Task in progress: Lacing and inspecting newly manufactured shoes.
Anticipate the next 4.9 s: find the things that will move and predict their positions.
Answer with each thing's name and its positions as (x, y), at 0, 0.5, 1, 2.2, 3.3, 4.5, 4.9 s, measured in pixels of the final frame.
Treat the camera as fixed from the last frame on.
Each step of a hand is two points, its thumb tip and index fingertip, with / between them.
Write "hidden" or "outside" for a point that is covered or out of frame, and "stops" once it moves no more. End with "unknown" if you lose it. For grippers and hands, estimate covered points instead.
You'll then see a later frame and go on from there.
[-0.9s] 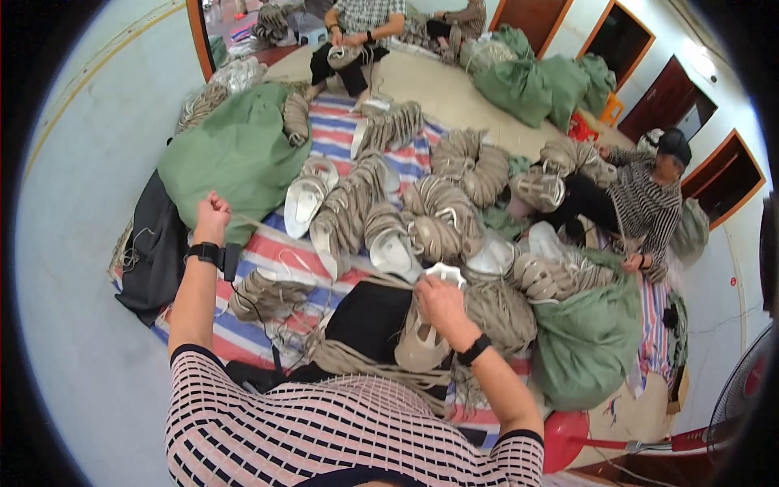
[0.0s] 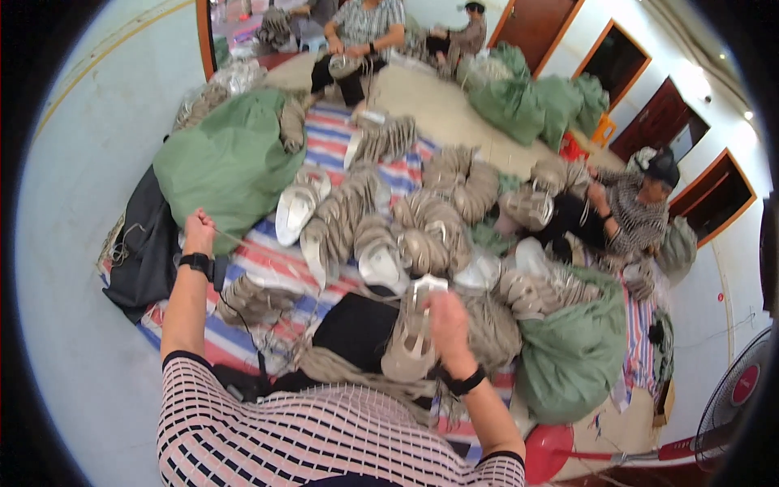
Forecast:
beige flat shoelace: (310, 278) (429, 320) (424, 320) (421, 318) (462, 322) (422, 318) (423, 316)
left hand: (193, 221)/(194, 221) (274, 229)/(276, 228) (397, 308)/(395, 306) (397, 329)/(394, 313) (413, 309)/(416, 304) (408, 311)/(414, 302) (404, 308)/(405, 300)
right hand: (432, 303)/(429, 305) (551, 376)/(550, 382) (538, 334)/(536, 338) (422, 312)/(421, 307) (588, 329)/(586, 326) (432, 314)/(438, 312) (434, 304)/(438, 314)

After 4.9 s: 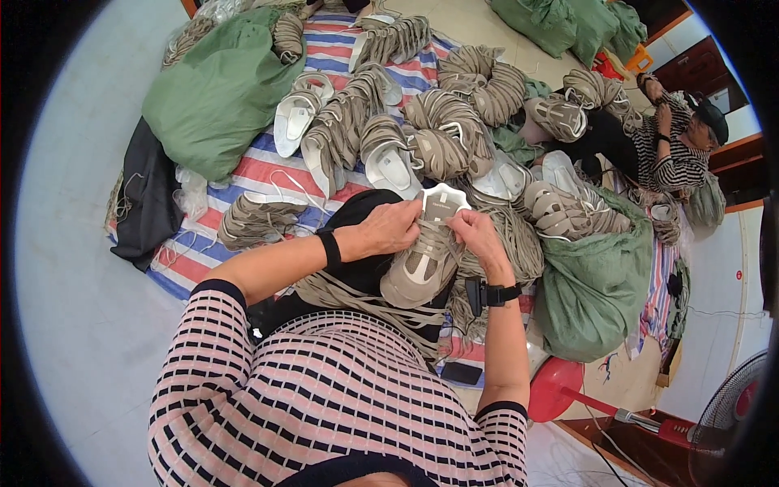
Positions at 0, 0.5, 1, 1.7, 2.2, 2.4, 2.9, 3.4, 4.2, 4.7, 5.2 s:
beige flat shoelace: (435, 233) (437, 238) (423, 220) (433, 237) (431, 247) (431, 246) (415, 189) (372, 174) (410, 190) (400, 179) (401, 191)
left hand: (413, 223)/(414, 213) (440, 218)/(443, 210) (369, 146)/(370, 141) (433, 219)/(434, 213) (437, 234)/(445, 228) (434, 237)/(442, 232) (353, 89)/(360, 85) (225, 62)/(222, 62) (276, 51)/(279, 50) (264, 57)/(268, 57) (272, 72)/(274, 74)
right hand: (448, 219)/(453, 231) (496, 209)/(489, 217) (480, 246)/(481, 230) (458, 241)/(458, 243) (449, 246)/(455, 239) (446, 245)/(459, 206) (462, 226)/(463, 212) (460, 234)/(457, 223) (468, 230)/(473, 227) (467, 242)/(461, 232) (460, 240)/(464, 237)

